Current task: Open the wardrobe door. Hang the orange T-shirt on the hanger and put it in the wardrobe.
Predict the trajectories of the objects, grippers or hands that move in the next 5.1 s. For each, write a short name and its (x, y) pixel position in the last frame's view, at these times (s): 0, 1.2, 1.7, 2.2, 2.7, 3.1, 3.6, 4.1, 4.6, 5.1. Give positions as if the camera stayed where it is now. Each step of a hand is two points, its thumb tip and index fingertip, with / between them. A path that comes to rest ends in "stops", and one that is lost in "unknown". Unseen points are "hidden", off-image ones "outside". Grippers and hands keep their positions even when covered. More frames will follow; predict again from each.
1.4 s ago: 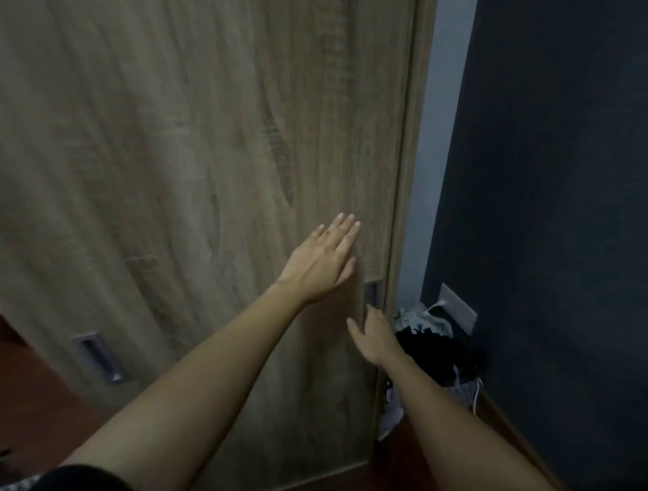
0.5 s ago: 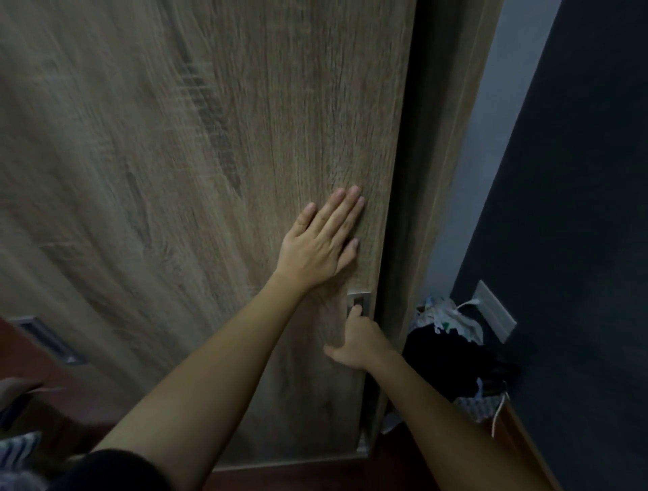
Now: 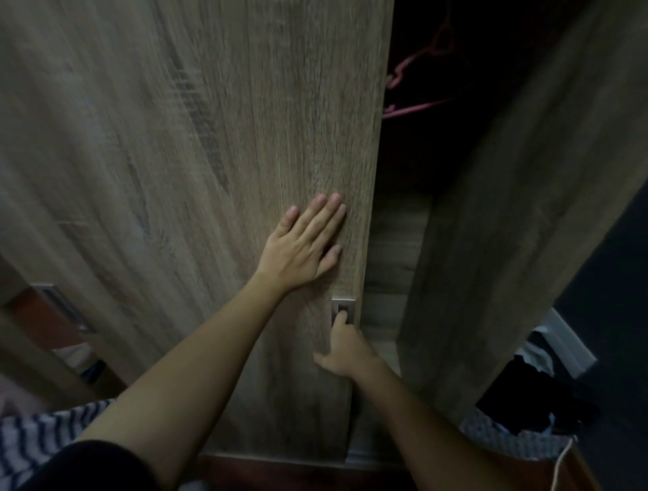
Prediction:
wooden sliding wardrobe door: (187, 192) outside outside stops
orange T-shirt: hidden outside outside outside outside outside outside (167, 384) (227, 435) (171, 431)
left hand: (339, 239)/(339, 200) (134, 236)/(114, 198) outside outside outside outside outside outside (151, 139)/(162, 155) (32, 167)/outside
right hand: (312, 350)/(342, 306) (143, 345)/(187, 302) (99, 352)/(131, 340) outside outside outside outside (82, 179)/(80, 169) (236, 271)/(247, 266) (219, 287)/(198, 286)

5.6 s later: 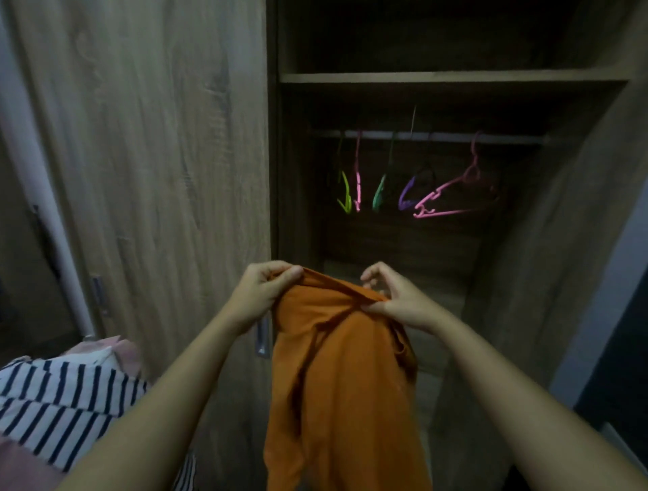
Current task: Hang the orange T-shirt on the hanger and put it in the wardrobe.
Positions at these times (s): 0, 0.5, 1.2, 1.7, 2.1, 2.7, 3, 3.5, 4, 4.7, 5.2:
orange T-shirt: (346, 390) (354, 411) (400, 426) (403, 376) (393, 296) (377, 271) (375, 306) (384, 358) (389, 375) (382, 362) (407, 358)
lime green plastic hanger: (345, 190) (345, 190) (345, 190) (345, 190) (345, 190) (342, 180) (325, 192) (303, 282) (288, 290) (354, 266) (348, 264)
left hand: (300, 269)/(307, 277) (317, 258)/(315, 274) (306, 276)/(325, 287) (315, 243)/(322, 254) (336, 177)/(334, 177) (342, 164)/(343, 170) (332, 194)/(326, 196) (270, 283)/(266, 285) (231, 298)/(231, 290) (303, 272)/(306, 259) (398, 306)/(392, 310)
right hand: (356, 305)/(357, 285) (418, 286)/(413, 284) (463, 307)/(435, 304) (434, 250)/(410, 244) (405, 215)/(381, 205) (412, 222)/(389, 203) (404, 249)/(381, 234) (391, 282)/(375, 266) (399, 275)/(384, 262) (375, 237)/(381, 240) (374, 234)/(379, 232)

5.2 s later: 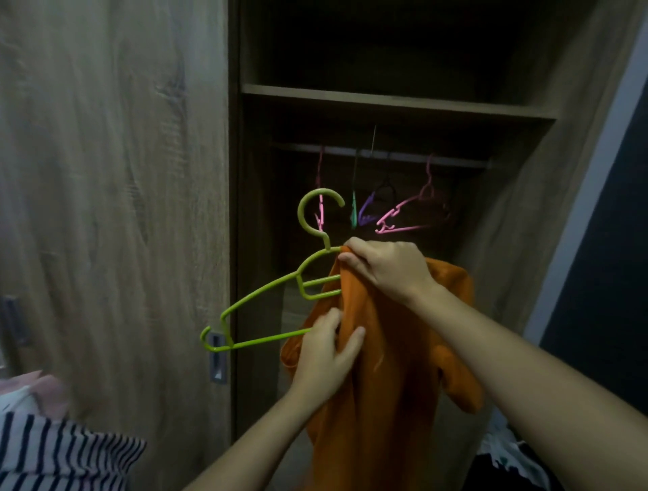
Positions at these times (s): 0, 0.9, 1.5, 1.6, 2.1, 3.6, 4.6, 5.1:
orange T-shirt: (380, 385) (351, 404) (292, 371) (286, 375) (293, 378) (287, 381) (309, 380) (271, 375)
lime green plastic hanger: (316, 283) (355, 297) (269, 258) (261, 266) (264, 268) (313, 257) (314, 256) (291, 261)
left hand: (367, 327)/(360, 330) (290, 324)/(286, 294) (237, 267)/(237, 250) (229, 276)/(226, 271) (227, 287)/(229, 278) (215, 272)/(212, 267) (231, 261)/(229, 260) (235, 264)/(224, 274)
right hand: (342, 253)/(346, 250) (384, 282)/(379, 283) (413, 278)/(407, 290) (419, 266)/(407, 284) (411, 262)/(410, 258) (381, 262)/(380, 281) (381, 258)/(376, 268) (296, 244)/(296, 253)

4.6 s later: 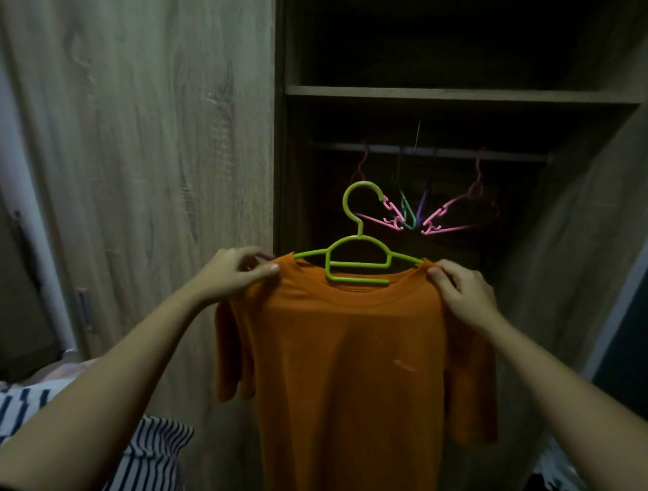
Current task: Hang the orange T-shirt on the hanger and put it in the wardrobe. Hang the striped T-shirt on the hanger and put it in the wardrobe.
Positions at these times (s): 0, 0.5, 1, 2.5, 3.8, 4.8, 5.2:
orange T-shirt: (349, 385) (302, 369) (315, 282) (302, 231) stops
white and navy striped T-shirt: (137, 450) (137, 450) (137, 450) (137, 450) outside (189, 410) (259, 389)
lime green plastic hanger: (358, 260) (333, 264) (335, 195) hidden hidden hidden hidden
left hand: (278, 264)/(275, 262) (281, 267)/(269, 277) (333, 251)/(336, 220) (266, 322)/(253, 286) outside (268, 226)/(262, 222) (272, 228)/(270, 228)
right hand: (430, 264)/(423, 273) (340, 248)/(339, 257) (323, 208)/(325, 204) (289, 263)/(292, 251) (45, 352)/(36, 362) (309, 266)/(317, 269) (360, 348)/(354, 336)

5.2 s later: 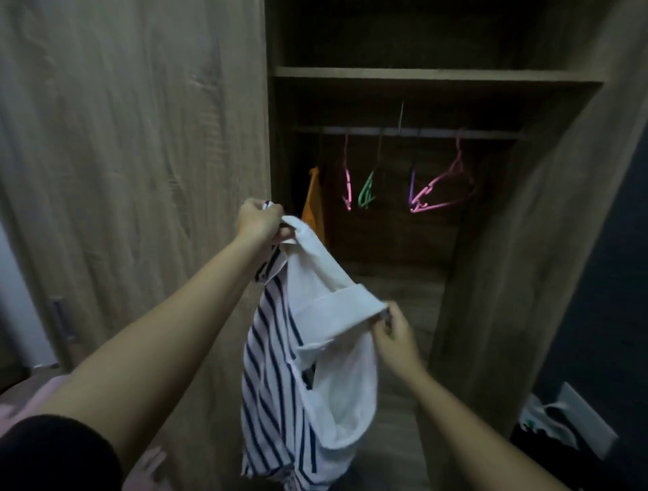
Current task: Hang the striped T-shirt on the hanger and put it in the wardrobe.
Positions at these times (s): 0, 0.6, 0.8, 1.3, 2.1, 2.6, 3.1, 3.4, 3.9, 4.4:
white and navy striped T-shirt: (309, 364) (379, 378) (378, 365) (372, 379) (377, 364) (354, 364) (412, 311) (433, 265) (424, 283) (386, 347)
pink plastic hanger: (346, 184) (346, 184) (346, 184) (346, 184) (346, 184) (346, 184) (346, 184) (353, 181) (357, 194) (305, 281)
left hand: (276, 213)/(273, 213) (343, 253)/(351, 246) (342, 215)/(349, 210) (292, 255)/(296, 238) (279, 255)/(280, 242) (288, 257)/(294, 260) (347, 198)/(338, 190) (366, 174)/(345, 174) (361, 195)/(355, 199) (276, 303)/(267, 315)
right hand: (373, 321)/(368, 311) (360, 233)/(358, 230) (386, 316)/(388, 298) (441, 281)/(424, 277) (446, 263)/(430, 264) (450, 275)/(427, 272) (414, 231)/(391, 227) (422, 212)/(400, 207) (422, 231)/(401, 229) (399, 268)/(387, 255)

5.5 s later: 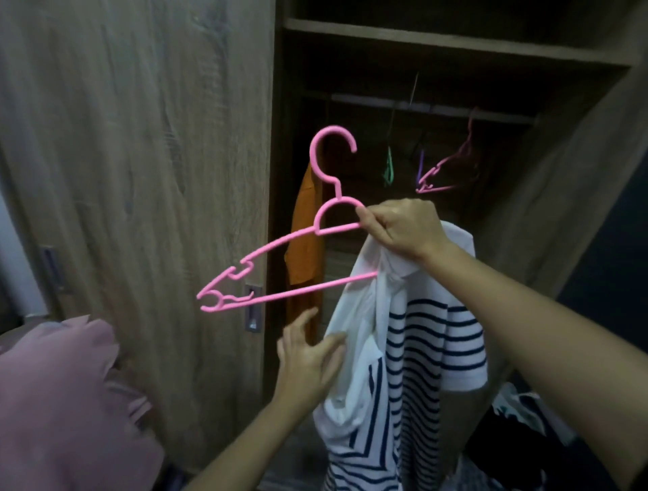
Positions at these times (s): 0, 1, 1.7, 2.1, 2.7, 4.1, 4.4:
white and navy striped T-shirt: (400, 359) (357, 376) (317, 362) (326, 347) (336, 295) (340, 244) (340, 244)
pink plastic hanger: (329, 243) (374, 275) (352, 244) (347, 223) (378, 173) (367, 108) (343, 128)
left hand: (342, 349)/(344, 329) (309, 292)/(308, 263) (253, 237)/(265, 240) (263, 239)/(254, 245) (355, 202)/(348, 203) (332, 173)/(316, 150) (207, 259)/(194, 244)
right hand: (359, 207)/(368, 225) (398, 260)/(395, 251) (426, 249)/(433, 267) (408, 236)/(414, 226) (359, 163)/(351, 177) (339, 127)/(339, 114) (228, 227)/(223, 208)

